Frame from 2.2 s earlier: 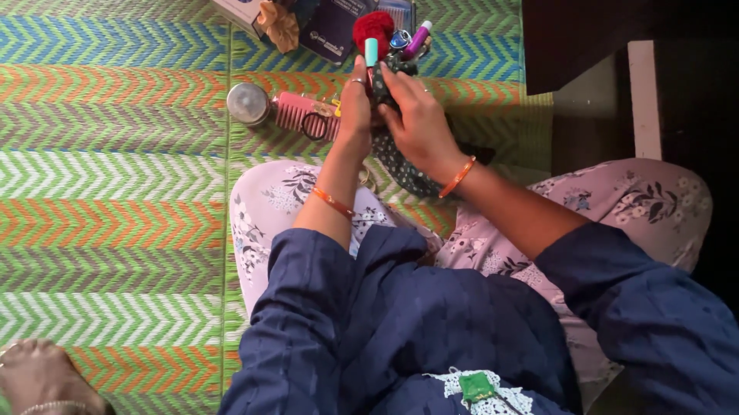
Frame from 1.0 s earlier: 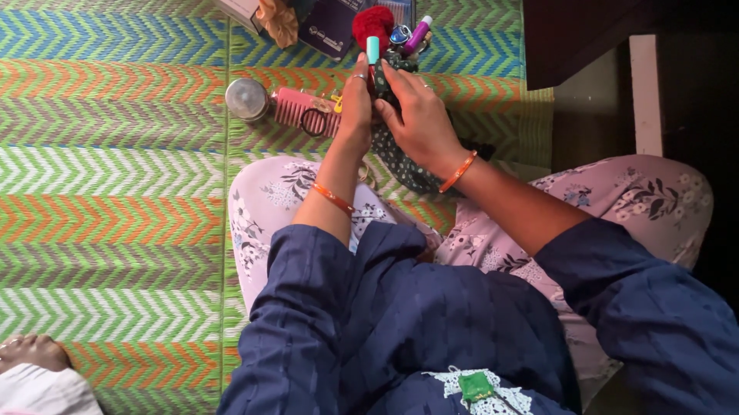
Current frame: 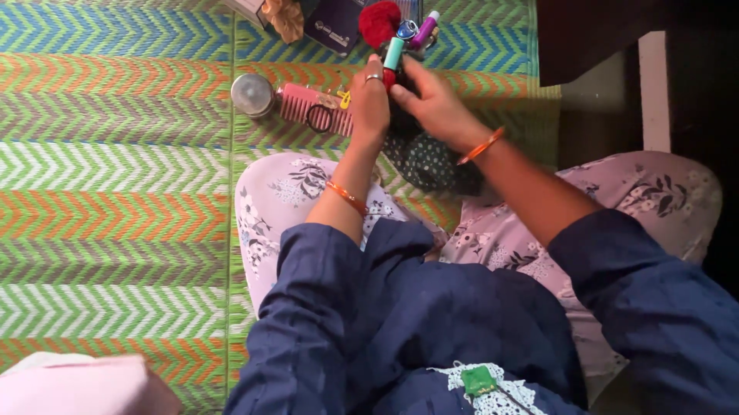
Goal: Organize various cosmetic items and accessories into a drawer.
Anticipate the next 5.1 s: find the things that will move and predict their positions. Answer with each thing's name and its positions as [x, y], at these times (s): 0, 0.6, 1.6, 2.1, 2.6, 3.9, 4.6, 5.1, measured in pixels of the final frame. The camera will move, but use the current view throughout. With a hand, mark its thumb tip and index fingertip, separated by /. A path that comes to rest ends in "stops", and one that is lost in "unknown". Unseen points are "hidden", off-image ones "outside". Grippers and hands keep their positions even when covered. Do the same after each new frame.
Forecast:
nail polish bottle with turquoise cap: [391, 66] hidden hidden hidden [369, 62] [364, 58] [371, 40] outside
dark green dotted cloth: [424, 156] [424, 151] [420, 147] [421, 147] [413, 152] [416, 146] [564, 67] outside
left hand: [372, 57]/[387, 80] [396, 68]/[399, 84] [371, 50]/[380, 73] [376, 52]/[377, 75] [371, 64]/[383, 72] [374, 55]/[379, 55] [387, 45]/[387, 28] outside
right hand: [390, 89]/[386, 56] [406, 66]/[396, 55] [391, 65]/[400, 65] [400, 62]/[397, 84] [382, 95]/[388, 75] [391, 93]/[400, 72] [669, 27]/outside outside

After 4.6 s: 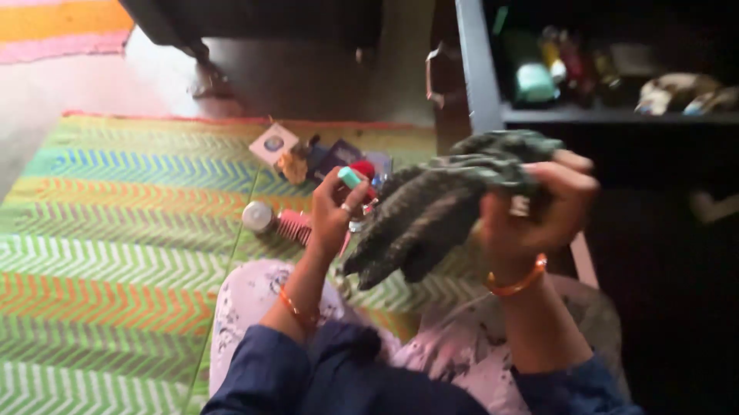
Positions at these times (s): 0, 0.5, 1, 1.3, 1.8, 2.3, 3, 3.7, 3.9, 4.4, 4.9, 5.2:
nail polish bottle with turquoise cap: [353, 183] [533, 13] [505, 29] hidden hidden hidden hidden hidden hidden hidden hidden hidden
nail polish bottle with red cap: [377, 196] [377, 196] [377, 196] [377, 196] [377, 196] [377, 196] [377, 196] [377, 196] [373, 190] [364, 189] [348, 193] [348, 188]
dark green dotted cloth: [436, 207] [576, 204] [590, 200] [605, 184] [591, 194] [600, 159] [373, 268] [389, 276] [390, 270] [385, 251] stops
left hand: [363, 187]/[365, 177] [539, 29]/[532, 10] [501, 26]/[505, 12] [506, 23]/[507, 18] [509, 5]/[510, 2] [402, 72]/[412, 51] [320, 199]/[327, 197] [369, 197]/[353, 189] [366, 194]/[355, 185] [356, 192]/[347, 183] [354, 191]/[348, 184] [354, 185]/[348, 182]
right hand: [482, 191]/[527, 176] [654, 111]/[664, 98] [652, 118]/[654, 95] [654, 110]/[656, 98] [649, 112]/[648, 101] [625, 140]/[679, 135] [375, 227]/[372, 218] [385, 246]/[382, 233] [391, 220]/[390, 211] [373, 192]/[381, 176] [361, 196]/[369, 180] [362, 194]/[370, 178]

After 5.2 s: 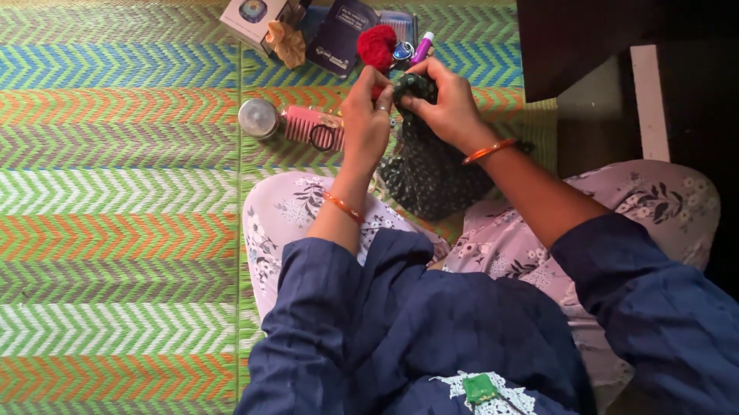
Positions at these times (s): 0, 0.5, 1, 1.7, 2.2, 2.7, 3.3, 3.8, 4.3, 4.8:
nail polish bottle with red cap: [380, 91] [385, 96] [390, 101] hidden hidden [405, 88] [411, 87] [399, 80] [397, 82] hidden
left hand: [391, 88]/[384, 85] [395, 88]/[390, 84] [372, 71]/[377, 86] [407, 95]/[399, 91] [388, 76]/[385, 86] [388, 85]/[384, 79] [408, 88]/[403, 81] [404, 84]/[406, 74] [358, 65]/[393, 79] [364, 77]/[378, 59]
right hand: [402, 99]/[411, 76] [410, 93]/[416, 73] [404, 105]/[409, 84] [415, 92]/[419, 75] [409, 103]/[412, 83] [416, 93]/[419, 73] [432, 62]/[428, 80] [423, 69]/[419, 82] [407, 91]/[422, 74] [389, 128]/[384, 91]

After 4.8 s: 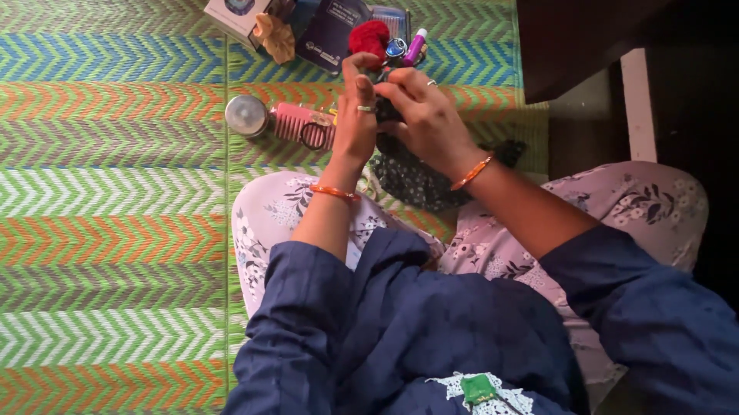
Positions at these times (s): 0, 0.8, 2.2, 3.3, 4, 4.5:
nail polish bottle with red cap: hidden hidden hidden [379, 105] [387, 103] [394, 101]
dark green dotted cloth: [413, 173] [417, 167] [416, 167] [416, 172] [431, 169] [434, 146]
left hand: [358, 77]/[372, 59] [369, 73]/[383, 102] [376, 72]/[394, 91] [377, 97]/[389, 98] [405, 86]/[415, 103] [378, 72]/[396, 93]
right hand: [383, 128]/[379, 91] [393, 100]/[403, 82] [401, 111]/[398, 95] [400, 113]/[397, 99] [418, 82]/[429, 69] [422, 67]/[435, 65]

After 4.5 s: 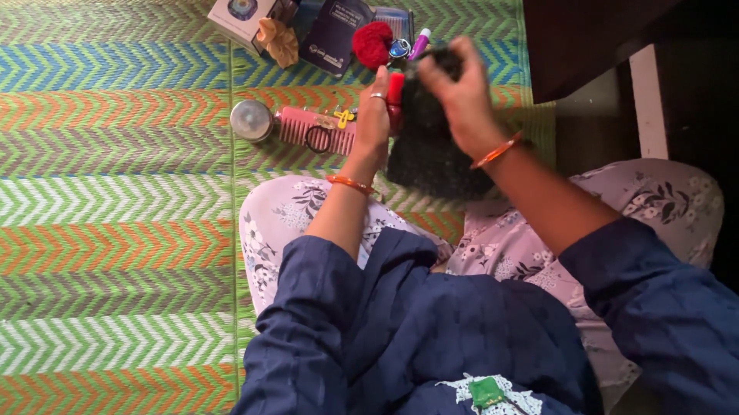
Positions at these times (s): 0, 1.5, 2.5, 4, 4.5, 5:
nail polish bottle with red cap: [395, 99] [381, 76] [381, 95] [445, 82] [432, 91] [403, 76]
dark green dotted cloth: [435, 144] [418, 171] [415, 180] [441, 176] [443, 183] [436, 178]
left hand: [379, 71]/[397, 91] [379, 78]/[385, 62] [379, 98]/[388, 101] [437, 108]/[436, 70] [448, 115]/[428, 80] [403, 87]/[411, 81]
right hand: [423, 65]/[436, 63] [396, 111]/[407, 66] [410, 129]/[391, 94] [453, 90]/[438, 84] [446, 93]/[433, 96] [434, 113]/[431, 84]

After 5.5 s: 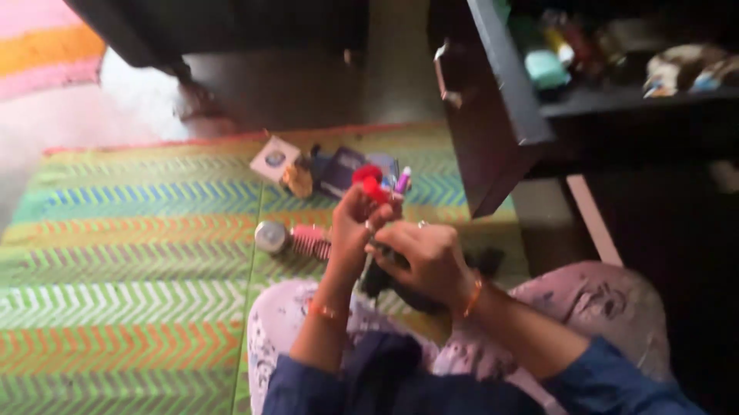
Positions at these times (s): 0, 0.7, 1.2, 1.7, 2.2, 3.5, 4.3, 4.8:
nail polish bottle with red cap: [375, 193] [654, 11] hidden hidden hidden hidden [525, 101] hidden
dark green dotted cloth: [413, 288] [555, 211] [584, 186] [583, 203] [574, 206] [571, 209] [566, 243] [384, 318]
left hand: [390, 208]/[386, 196] [597, 32]/[606, 5] [486, 33]/[489, 25] [479, 30]/[479, 34] [464, 24]/[467, 20] [463, 53]/[454, 31] [365, 107]/[354, 114] [300, 221]/[300, 221]
right hand: [374, 256]/[382, 240] [624, 45]/[670, 5] [672, 99]/[667, 77] [639, 109]/[630, 92] [629, 117]/[615, 103] [628, 122]/[619, 108] [600, 161]/[578, 158] [376, 264]/[359, 261]

